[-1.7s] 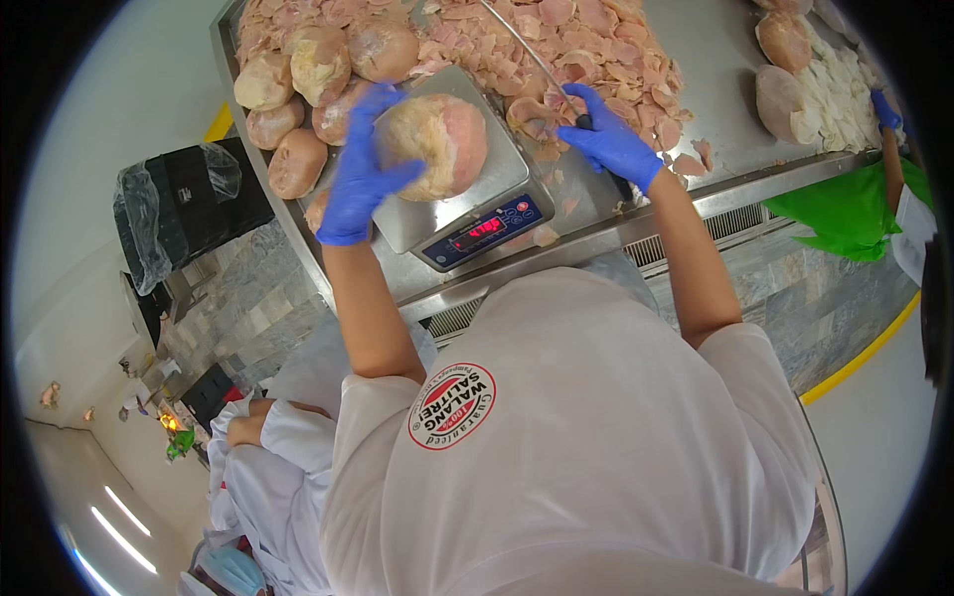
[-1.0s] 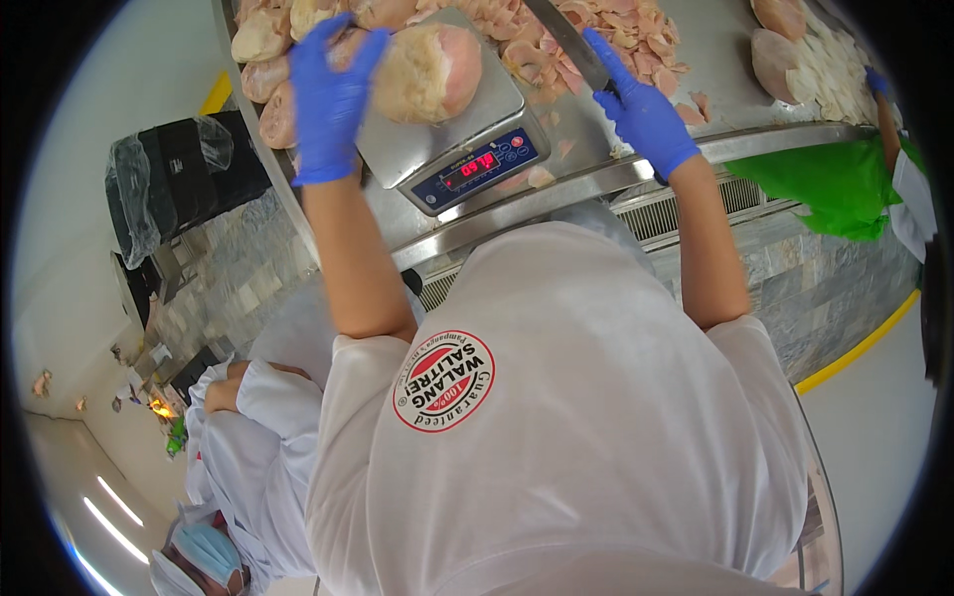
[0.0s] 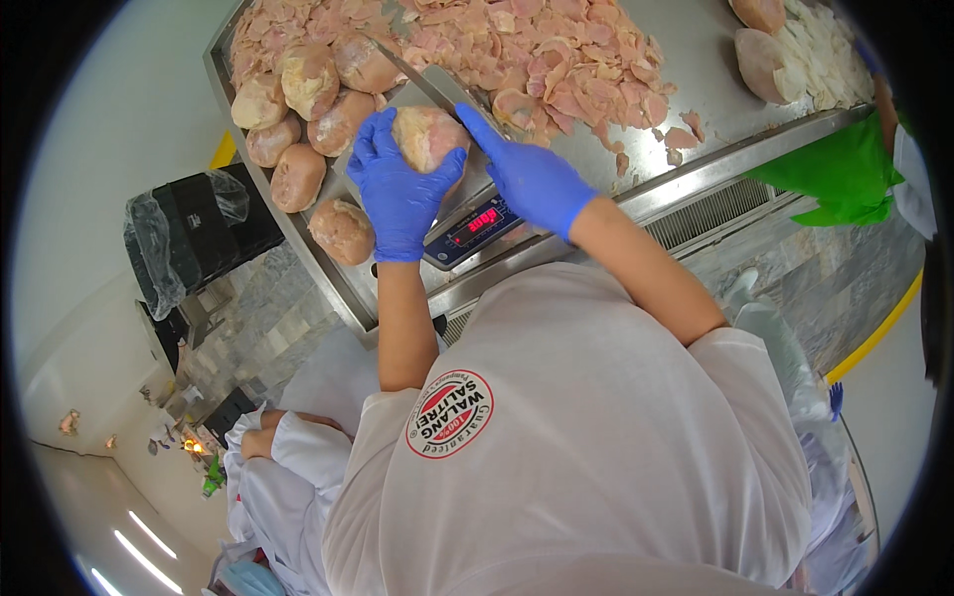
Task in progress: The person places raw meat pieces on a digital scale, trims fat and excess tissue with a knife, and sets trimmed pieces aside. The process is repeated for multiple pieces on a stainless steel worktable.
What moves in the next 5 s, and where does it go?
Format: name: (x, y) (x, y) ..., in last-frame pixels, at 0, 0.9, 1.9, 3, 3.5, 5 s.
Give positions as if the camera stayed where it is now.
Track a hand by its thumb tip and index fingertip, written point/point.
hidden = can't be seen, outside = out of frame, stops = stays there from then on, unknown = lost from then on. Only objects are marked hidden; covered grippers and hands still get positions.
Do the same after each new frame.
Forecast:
large knife with black handle: (440, 98) (472, 113) (519, 69) (556, 63) (532, 76) (532, 76)
round pink ham with pale fat cap: (428, 143) (426, 143) (429, 123) (439, 110) (439, 110) (419, 166)
left hand: (457, 155)/(395, 113) (448, 138)/(369, 123) (430, 145)/(364, 143) (380, 185)/(338, 180) (362, 187)/(333, 182) (360, 171)/(349, 150)
right hand: (501, 172)/(468, 111) (506, 176)/(491, 111) (568, 121)/(548, 66) (580, 106)/(593, 76) (566, 73)/(580, 39) (451, 165)/(405, 111)

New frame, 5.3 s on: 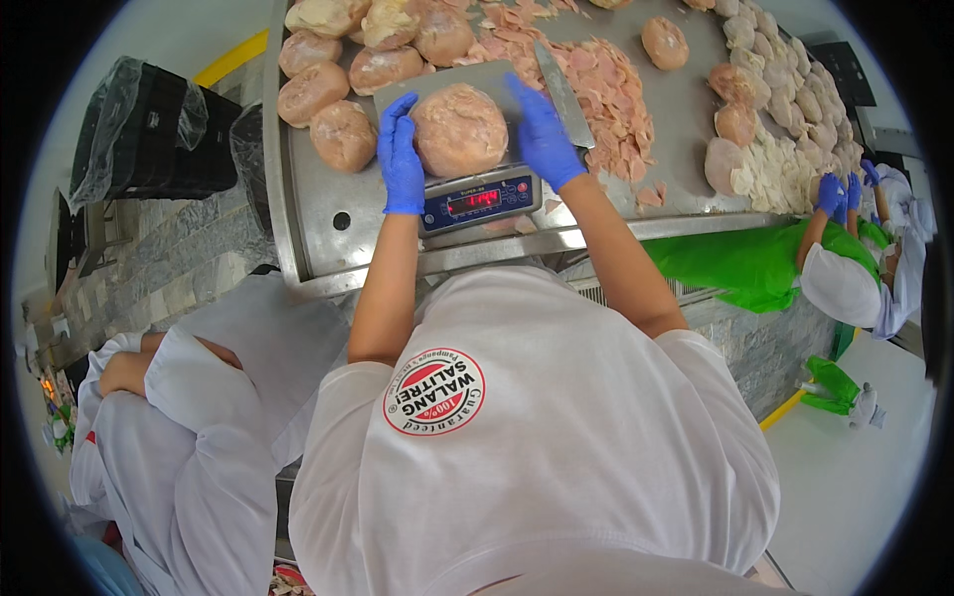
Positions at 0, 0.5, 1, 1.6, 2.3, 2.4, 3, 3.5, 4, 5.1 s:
large knife with black handle: (568, 110) (564, 103) (505, 138) (456, 143) (444, 122) (426, 103) (550, 92) (448, 113) (429, 81) (443, 89)
round pink ham with pale fat cap: (459, 130) (453, 128) (464, 127) (464, 124) (463, 117) (464, 119) (463, 114) (458, 104) stops
left hand: (415, 118)/(406, 97) (459, 129)/(410, 97) (474, 142)/(424, 93) (472, 142)/(434, 89) (469, 128)/(441, 80) (471, 126)/(442, 80) (460, 114)/(420, 66) (462, 121)/(435, 69) (466, 126)/(449, 69) (472, 115)/(444, 59)
right hand: (520, 126)/(512, 80) (565, 149)/(607, 118) (554, 188)/(579, 142) (513, 159)/(517, 99) (506, 121)/(488, 77) (482, 112)/(472, 71) (550, 110)/(561, 86) (504, 125)/(501, 70) (499, 98)/(485, 65) (485, 127)/(505, 77)

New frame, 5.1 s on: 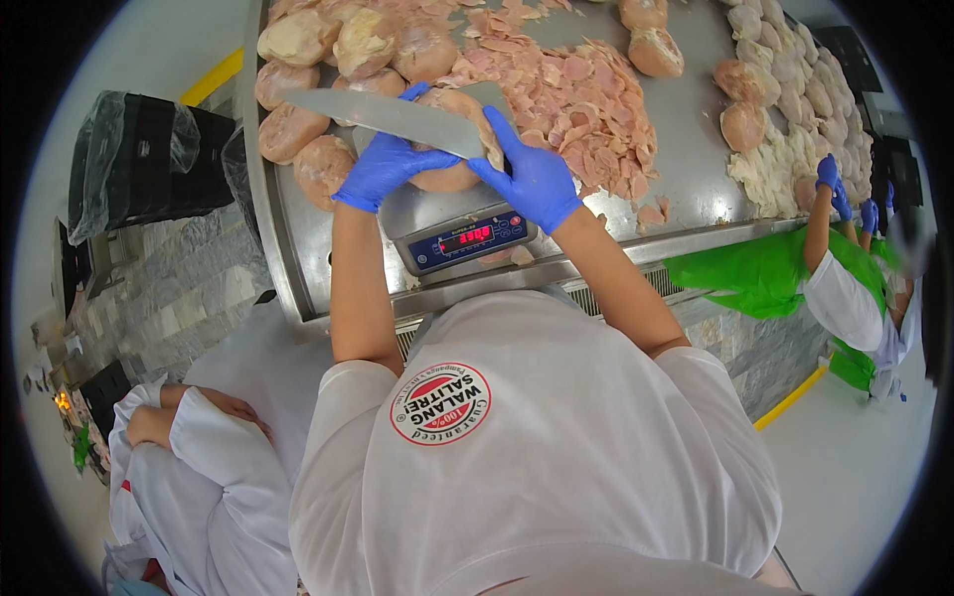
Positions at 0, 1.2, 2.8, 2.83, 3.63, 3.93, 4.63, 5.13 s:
large knife with black handle: (425, 125) (444, 133) (550, 85) (557, 85) (501, 192) (479, 156) (451, 184) (432, 164)
round pink ham with pale fat cap: (450, 142) (448, 154) (438, 164) (438, 164) (444, 159) (463, 180) (459, 157) (453, 149)
left hand: (457, 157)/(424, 89) (469, 162)/(420, 111) (419, 166)/(383, 107) (413, 168)/(375, 110) (441, 176)/(414, 114) (458, 192)/(445, 124) (450, 178)/(433, 116) (462, 180)/(417, 112)
right hand: (473, 167)/(492, 106) (507, 182)/(514, 128) (549, 107)/(553, 94) (558, 109)/(565, 97) (556, 228)/(574, 166) (538, 193)/(553, 122) (509, 196)/(491, 127) (489, 190)/(493, 118)

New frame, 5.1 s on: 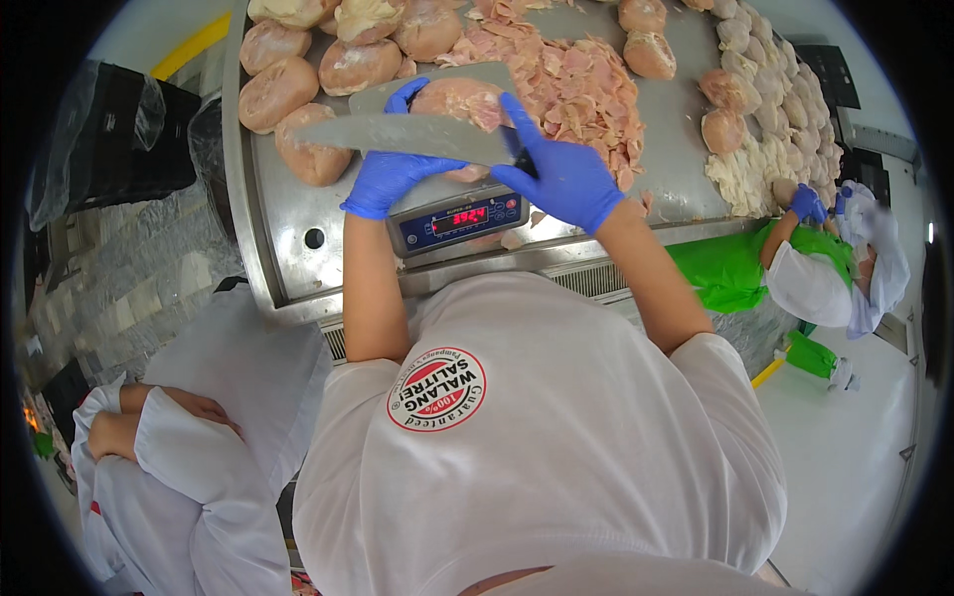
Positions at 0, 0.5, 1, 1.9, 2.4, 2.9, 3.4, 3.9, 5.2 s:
large knife with black handle: (440, 139) (431, 117) (437, 98) (438, 108) (416, 92) (595, 83) (547, 76) (546, 80) (473, 139)
round pink ham with pale fat cap: (459, 125) (460, 116) (453, 116) (456, 113) (475, 136) (464, 127) (460, 123) (459, 130) (472, 140)
left hand: (470, 158)/(425, 83) (471, 150)/(433, 75) (481, 138)/(410, 90) (456, 123)/(425, 66) (461, 138)/(444, 85) (346, 119)/(342, 100) (422, 126)/(410, 100) (453, 122)/(403, 93) (479, 174)/(463, 90)
right hand: (498, 170)/(509, 97) (501, 138)/(495, 72) (487, 146)/(507, 87) (505, 122)/(488, 62) (471, 111)/(469, 61) (576, 120)/(576, 95) (530, 115)/(550, 76) (531, 130)/(548, 81) (519, 172)/(529, 134)

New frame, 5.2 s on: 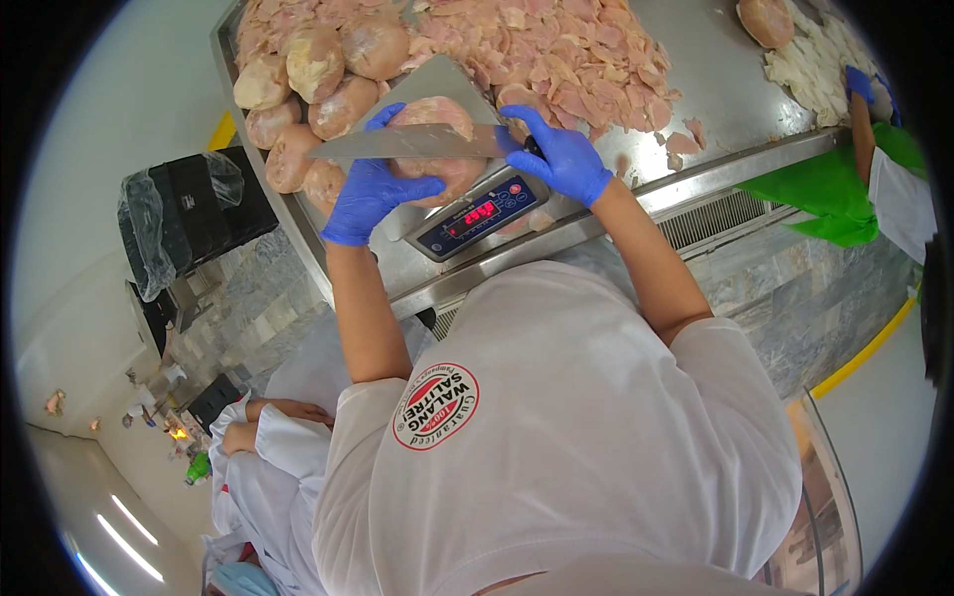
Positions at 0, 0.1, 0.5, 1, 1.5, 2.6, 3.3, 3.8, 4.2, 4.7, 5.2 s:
large knife with black handle: (447, 142) (419, 134) (404, 123) (461, 137) (434, 134) (565, 43) (530, 44) stops
round pink ham with pale fat cap: (437, 149) (439, 148) (443, 154) (447, 150) (448, 151) (443, 146) (258, 181) (294, 233) hidden hidden hidden
round pink ham with white fat patches: outside outside outside outside outside outside outside outside outside outside (479, 73)
left hand: (446, 184)/(405, 107) (447, 185)/(410, 106) (445, 191)/(424, 100) (470, 167)/(403, 104) (457, 178)/(424, 99) (352, 171)/(332, 142) (239, 223)/(247, 183) (283, 250)/(287, 237) (235, 272)/(236, 265) (381, 90)/(375, 71) (439, 85)/(428, 62)
right hand: (503, 157)/(507, 109) (492, 151)/(494, 102) (479, 135)/(466, 94) (516, 158)/(501, 109) (487, 147)/(461, 104) (574, 75)/(612, 28) (294, 152)/(285, 101) (569, 46)/(580, 26) outside outside (517, 57)/(480, 15)

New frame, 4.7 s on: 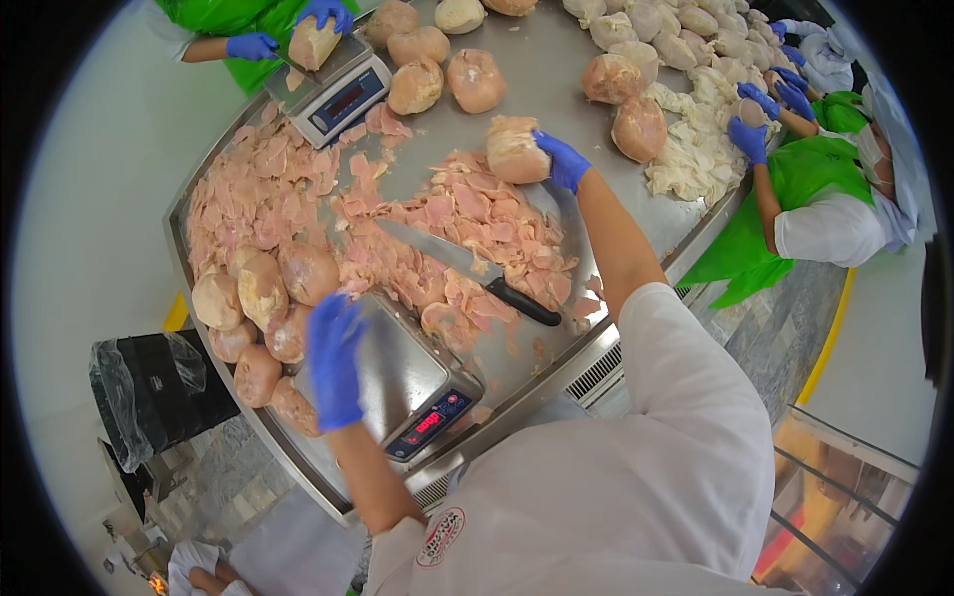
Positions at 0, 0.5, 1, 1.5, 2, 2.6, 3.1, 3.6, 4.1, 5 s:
large knife with black handle: (467, 264) (467, 264) (467, 264) (467, 264) (467, 264) (467, 264) (467, 264) (458, 248) (467, 248) (408, 351)
round pink ham with white fat patches: (517, 149) (415, 313) (354, 373) (351, 370) (353, 370) (346, 375) (354, 395) (355, 401) (357, 404) (375, 392)
left hand: (335, 329)/(327, 303) (385, 339)/(371, 303) (302, 388)/(309, 372) (276, 420)/(280, 396) (310, 396)/(318, 379) (326, 399)/(314, 376) (323, 416)/(324, 405) (307, 416)/(307, 392) (377, 429)/(305, 410) (388, 418)/(322, 389)
right hand: (528, 133)/(512, 130) (445, 298)/(411, 255) (379, 323)/(350, 310) (419, 276)/(398, 253) (377, 342)/(372, 319) (379, 366)/(362, 341) (367, 414)/(338, 384) (485, 283)/(480, 238) (503, 287)/(511, 237) (470, 385)/(472, 323)

